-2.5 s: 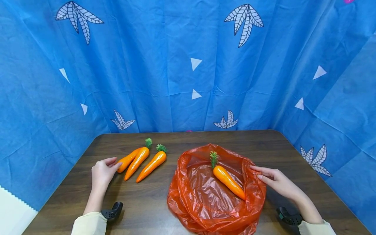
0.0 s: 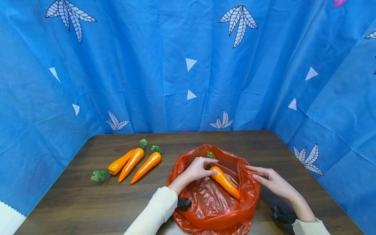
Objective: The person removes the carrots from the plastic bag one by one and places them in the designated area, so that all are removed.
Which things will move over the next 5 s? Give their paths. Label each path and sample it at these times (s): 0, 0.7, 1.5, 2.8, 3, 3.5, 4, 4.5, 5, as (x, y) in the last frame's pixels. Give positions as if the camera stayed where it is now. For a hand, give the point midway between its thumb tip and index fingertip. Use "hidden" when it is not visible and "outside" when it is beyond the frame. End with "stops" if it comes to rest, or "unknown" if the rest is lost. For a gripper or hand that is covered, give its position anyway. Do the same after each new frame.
orange carrot with green leaves: (224, 181) (223, 181) (224, 180) (215, 164) (213, 160) (201, 150) (188, 141) (167, 131) (136, 137)
left hand: (219, 168) (218, 174) (218, 176) (205, 164) (203, 162) (190, 152) (176, 145) (156, 137) (124, 142)

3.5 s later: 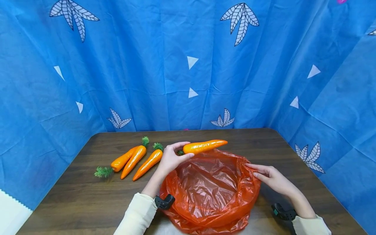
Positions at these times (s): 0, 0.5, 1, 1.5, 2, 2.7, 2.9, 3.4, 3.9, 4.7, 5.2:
orange carrot with green leaves: (202, 147) (189, 138) (169, 128) (138, 134) (117, 138) (117, 150) (118, 151) stops
left hand: (191, 150) (178, 142) (158, 134) (127, 139) (105, 144) (105, 155) (106, 156) (107, 158) (106, 157) (103, 152) (92, 146)
right hand: (251, 171) (251, 171) (251, 171) (252, 171) (252, 171) (251, 172) (251, 171) (251, 171) (251, 171) (257, 169) (280, 163)

